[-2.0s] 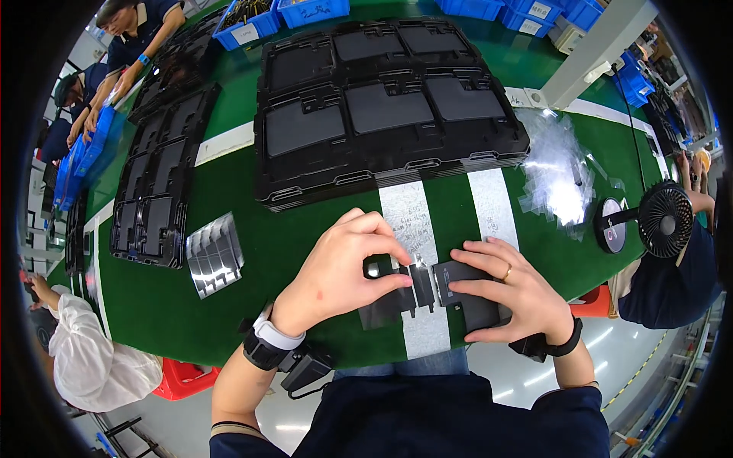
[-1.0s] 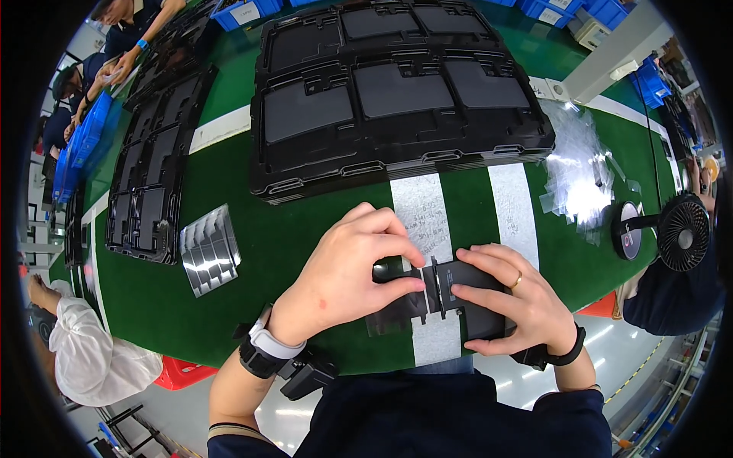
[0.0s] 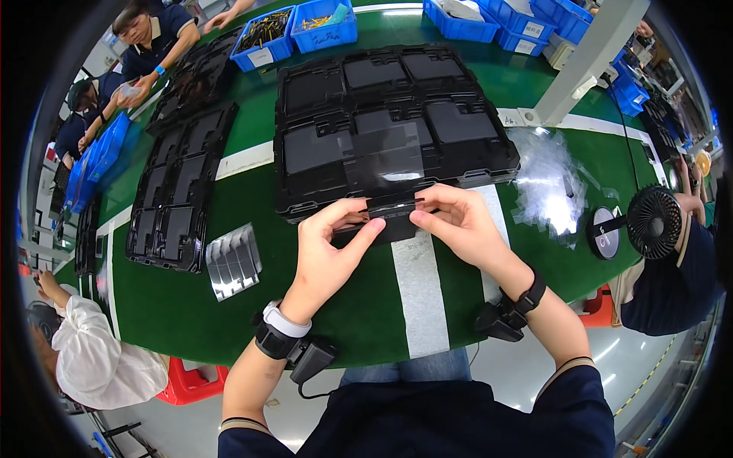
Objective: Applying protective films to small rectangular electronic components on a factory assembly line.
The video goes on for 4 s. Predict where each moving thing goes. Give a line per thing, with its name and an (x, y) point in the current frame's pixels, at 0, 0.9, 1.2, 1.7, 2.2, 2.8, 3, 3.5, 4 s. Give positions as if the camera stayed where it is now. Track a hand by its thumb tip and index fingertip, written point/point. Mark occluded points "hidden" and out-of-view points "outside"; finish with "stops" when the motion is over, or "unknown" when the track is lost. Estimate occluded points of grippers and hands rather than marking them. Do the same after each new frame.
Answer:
black L-shaped battery: (387, 226) (398, 248) (395, 247) (417, 271) (397, 244) (397, 239) (397, 234) (397, 243) (396, 234)
clear film sheet with black strips: (384, 166) (387, 170) (388, 175) (395, 165) (392, 175) (398, 181) (395, 166) (391, 169) (397, 167)
left hand: (378, 224)/(370, 206) (386, 239)/(378, 221) (389, 237)/(384, 217) (375, 222)/(382, 218) (374, 221)/(378, 217) (374, 227)/(377, 214) (377, 233)/(377, 221) (376, 237)/(378, 226) (382, 231)/(380, 224)
right hand: (413, 217)/(408, 199) (420, 211)/(420, 219) (409, 231)/(405, 228) (423, 253)/(401, 235) (409, 232)/(397, 222) (406, 232)/(399, 223) (406, 232)/(402, 220) (404, 240)/(399, 230) (403, 234)/(394, 220)

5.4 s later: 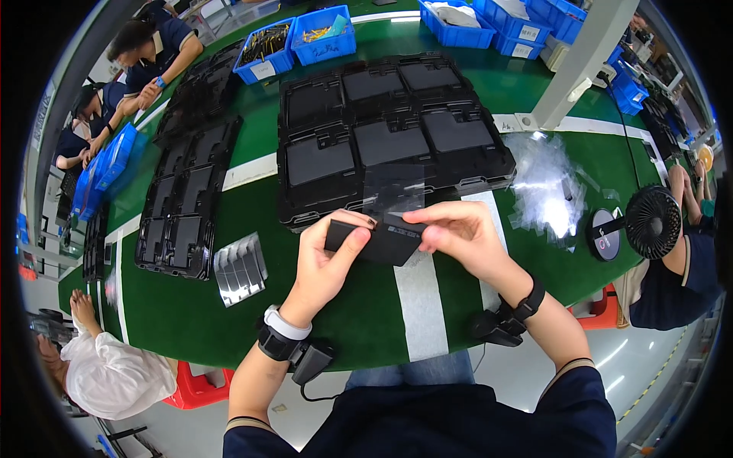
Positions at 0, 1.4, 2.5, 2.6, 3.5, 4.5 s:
black L-shaped battery: (381, 242) (407, 239) (379, 86) stops
clear film sheet with black strips: (394, 191) (402, 189) (407, 220) (406, 220) (455, 140) (446, 152)
left hand: (368, 232)/(370, 229) (392, 240)/(401, 236) (398, 231)/(405, 233) (396, 230)/(404, 232) (309, 234)/(313, 226) (143, 231)/(149, 234)
right hand: (420, 236)/(405, 217) (417, 222)/(422, 232) (331, 122)/(339, 103) (337, 128)/(340, 105) (480, 149)/(474, 134) (469, 152)/(461, 150)

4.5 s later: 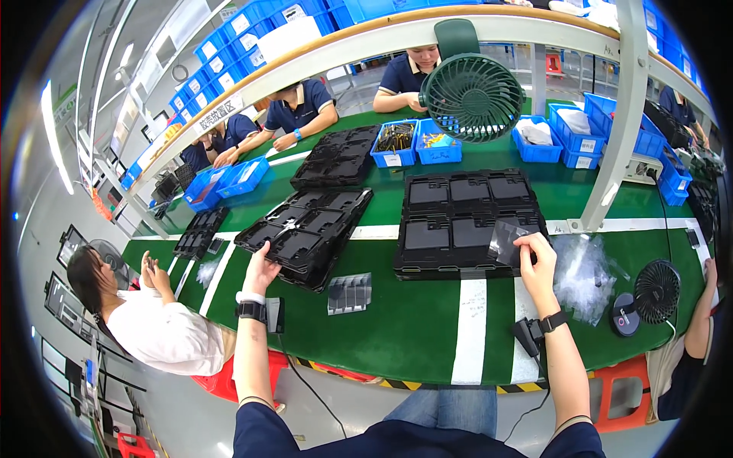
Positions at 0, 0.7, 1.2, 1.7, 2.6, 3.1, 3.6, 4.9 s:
clear film sheet with black strips: (507, 244) (515, 237) (518, 235) (517, 235) (522, 233) (518, 235) (515, 237) (462, 293)
black six-slot plastic tray: (307, 226) (366, 205) (430, 220) (430, 218) (442, 227) (462, 216) (464, 216) (473, 219)
black L-shaped battery: (345, 202) (423, 188) (479, 188) (472, 184) (480, 251) (508, 233) (516, 226) (517, 227)
left hand: (265, 243)/(267, 247) (312, 226)/(317, 216) (391, 268)/(384, 280) (385, 269)/(371, 240) (426, 276)/(420, 242) (403, 261)/(381, 240) (402, 268)/(395, 248) (456, 296)/(459, 288)
right hand: (523, 245)/(517, 243) (530, 241)/(525, 238) (531, 241)/(528, 238) (527, 242)/(524, 239) (533, 242)/(530, 239) (532, 242)/(529, 242) (529, 244)/(525, 243) (473, 288)/(468, 279)

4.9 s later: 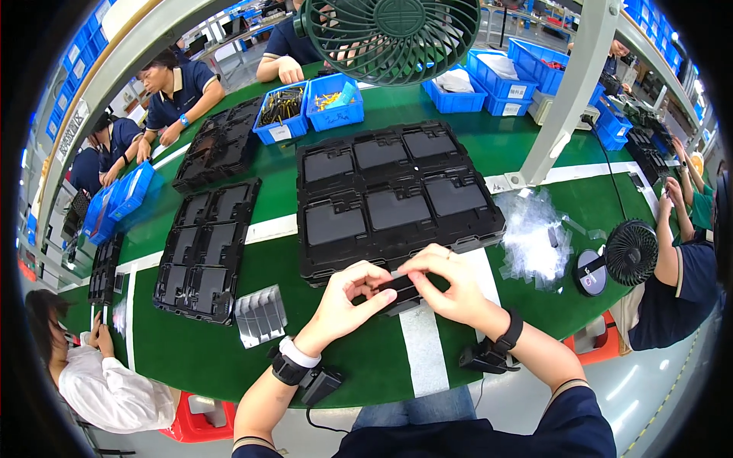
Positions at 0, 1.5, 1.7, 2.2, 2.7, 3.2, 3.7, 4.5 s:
clear film sheet with black strips: (400, 291) (409, 334) stops
black L-shaped battery: (456, 195) (458, 194) (437, 228) (392, 283) (392, 283) (391, 280) (390, 294) (401, 290)
left hand: (392, 292)/(393, 282) (411, 322)/(416, 303) (400, 295)/(391, 261) (391, 287)/(385, 272) (385, 282)/(383, 274) (390, 283)/(386, 272) (398, 277)/(395, 270) (405, 280)/(399, 279)
right hand: (411, 280)/(403, 271) (469, 205)/(475, 180) (448, 239)/(453, 222) (409, 283)/(409, 269) (412, 281)/(412, 271) (410, 280)/(414, 269) (424, 271)/(428, 266) (425, 279)/(422, 257)

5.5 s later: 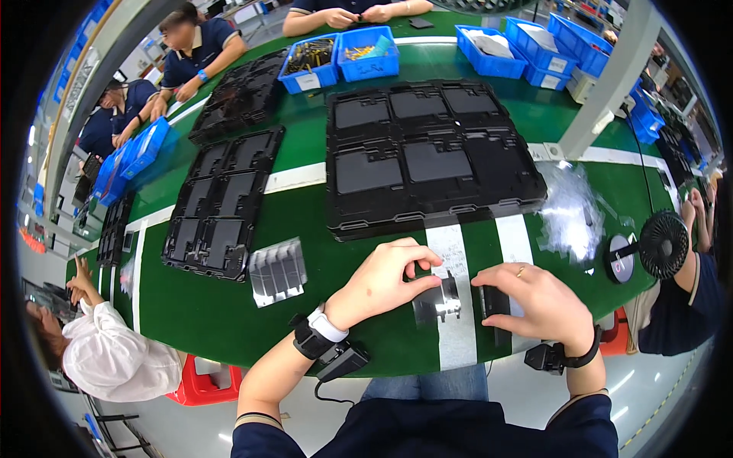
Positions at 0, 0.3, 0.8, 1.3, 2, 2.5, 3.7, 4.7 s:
clear film sheet with black strips: (436, 301) (436, 307) (435, 316) (432, 293) (426, 253) (384, 212) (427, 213) (426, 207)
black L-shaped battery: (499, 307) (497, 317) (481, 317) (481, 318) (475, 277) (420, 227) (428, 261) (434, 270)
left hand: (435, 282)/(440, 262) (434, 294)/(440, 275) (435, 303)/(441, 286) unknown
right hand: (490, 324)/(479, 284) (500, 350)/(488, 304) (483, 354)/(470, 315) (482, 356)/(470, 317) (458, 323)/(467, 255) (431, 235)/(437, 189) (453, 231)/(448, 234) (447, 268)/(427, 248)

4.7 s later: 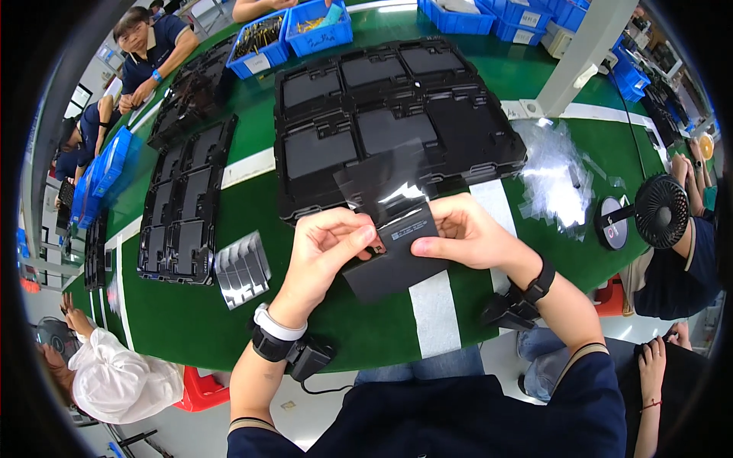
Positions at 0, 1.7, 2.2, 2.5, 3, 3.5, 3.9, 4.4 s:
clear film sheet with black strips: (384, 183) (394, 176) (403, 188) (403, 177) (381, 192) (409, 174) (386, 277) (385, 282)
black L-shaped battery: (400, 254) (399, 243) (395, 231) (394, 226) (388, 244) (380, 229) (339, 203) (367, 230)
left hand: (369, 234)/(373, 226) (373, 235)/(377, 219) (378, 238)/(372, 229) (383, 240)/(379, 222) (374, 238)/(365, 240) (363, 229)/(359, 221) (322, 202)/(321, 204) (352, 219)/(350, 222)
right hand: (413, 251)/(390, 230) (412, 237)/(397, 223) (402, 237)/(392, 223) (401, 233)/(394, 218) (398, 250)/(386, 232) (420, 192)/(421, 204) (396, 247)/(399, 237) (394, 222)/(384, 195)

